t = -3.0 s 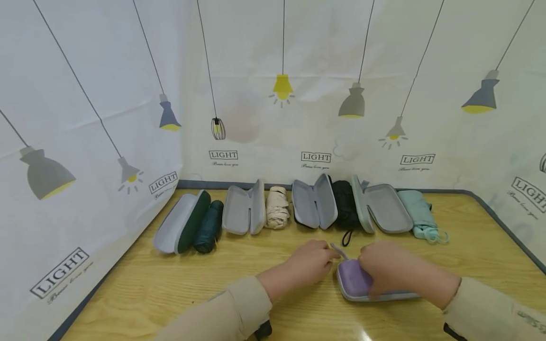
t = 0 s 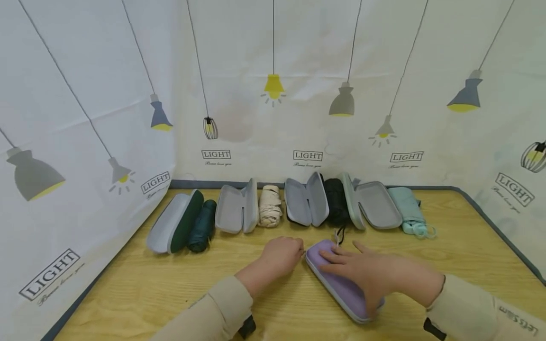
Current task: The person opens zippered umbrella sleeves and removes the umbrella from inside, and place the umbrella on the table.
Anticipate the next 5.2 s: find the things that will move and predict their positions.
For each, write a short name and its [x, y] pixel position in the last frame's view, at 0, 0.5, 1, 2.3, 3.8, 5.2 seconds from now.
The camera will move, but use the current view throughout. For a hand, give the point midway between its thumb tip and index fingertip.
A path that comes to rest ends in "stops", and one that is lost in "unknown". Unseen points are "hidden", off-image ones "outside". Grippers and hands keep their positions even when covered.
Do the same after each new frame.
purple zippered umbrella case: [343, 278] [339, 280] [332, 279] [326, 266] stops
left hand: [300, 249] [297, 254] [297, 263] [305, 301] [321, 233] [327, 235]
right hand: [336, 285] [330, 284] [321, 281] [316, 266] [313, 302] unknown

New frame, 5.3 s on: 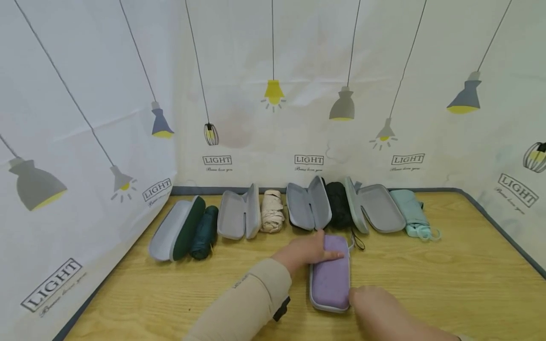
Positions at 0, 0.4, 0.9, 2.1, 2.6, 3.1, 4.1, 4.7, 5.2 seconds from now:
purple zippered umbrella case: [330, 273] [331, 273] [331, 272] [329, 273] [330, 273] [332, 271] [336, 271] [342, 273] [342, 272]
left hand: [330, 239] [330, 239] [330, 240] [316, 251] [310, 258] [310, 256] [311, 256] [310, 265] [310, 265]
right hand: [356, 306] [360, 281] [356, 264] [325, 274] [309, 290] [315, 286] [333, 291] [328, 272] [320, 263]

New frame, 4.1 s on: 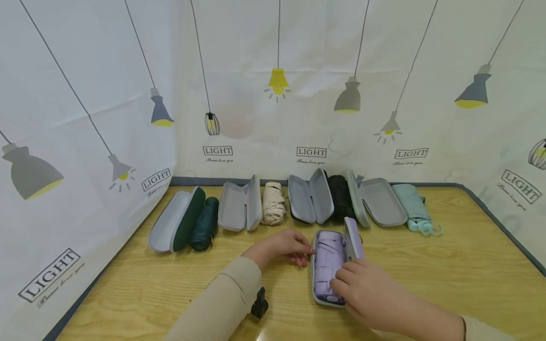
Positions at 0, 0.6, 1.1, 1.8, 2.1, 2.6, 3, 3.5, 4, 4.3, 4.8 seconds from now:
purple zippered umbrella case: [338, 265] [343, 267] [343, 266] [346, 265] [347, 266] [348, 266] [348, 265] [350, 264] [351, 267] [350, 268] [355, 269]
folded lavender umbrella: [328, 267] [328, 267] [330, 268] [332, 268] [333, 269] [335, 268] [337, 268] [338, 267] [337, 270] [342, 265] [381, 248]
left hand: [312, 250] [311, 258] [311, 258] [312, 263] [314, 263] [316, 262] [316, 262] [320, 259] [316, 266] [318, 256] [321, 253]
right hand: [335, 285] [330, 266] [322, 257] [325, 259] [328, 257] [332, 253] [335, 251] [331, 252] [332, 259] [337, 257] [373, 240]

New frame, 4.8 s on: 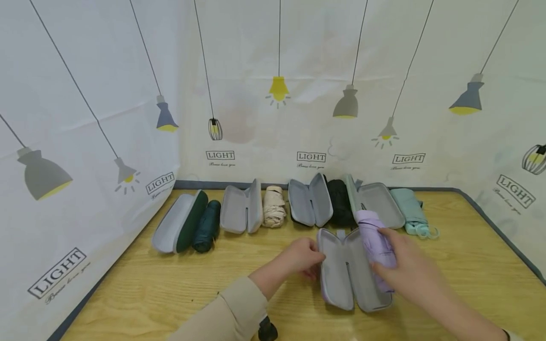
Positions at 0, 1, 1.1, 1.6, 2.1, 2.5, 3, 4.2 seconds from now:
purple zippered umbrella case: [353, 270] [353, 271] [354, 271] [352, 272] [362, 275] [380, 280] [406, 284] [418, 271]
folded lavender umbrella: [378, 249] [390, 264] [390, 264] [389, 262] [395, 262] [416, 266] [443, 267] [452, 253]
left hand: [320, 254] [320, 251] [321, 249] [321, 248] [335, 252] [355, 266] [379, 279] [386, 261]
right hand: [370, 242] [383, 256] [383, 255] [369, 262] [380, 271] [398, 275] [426, 279] [422, 254]

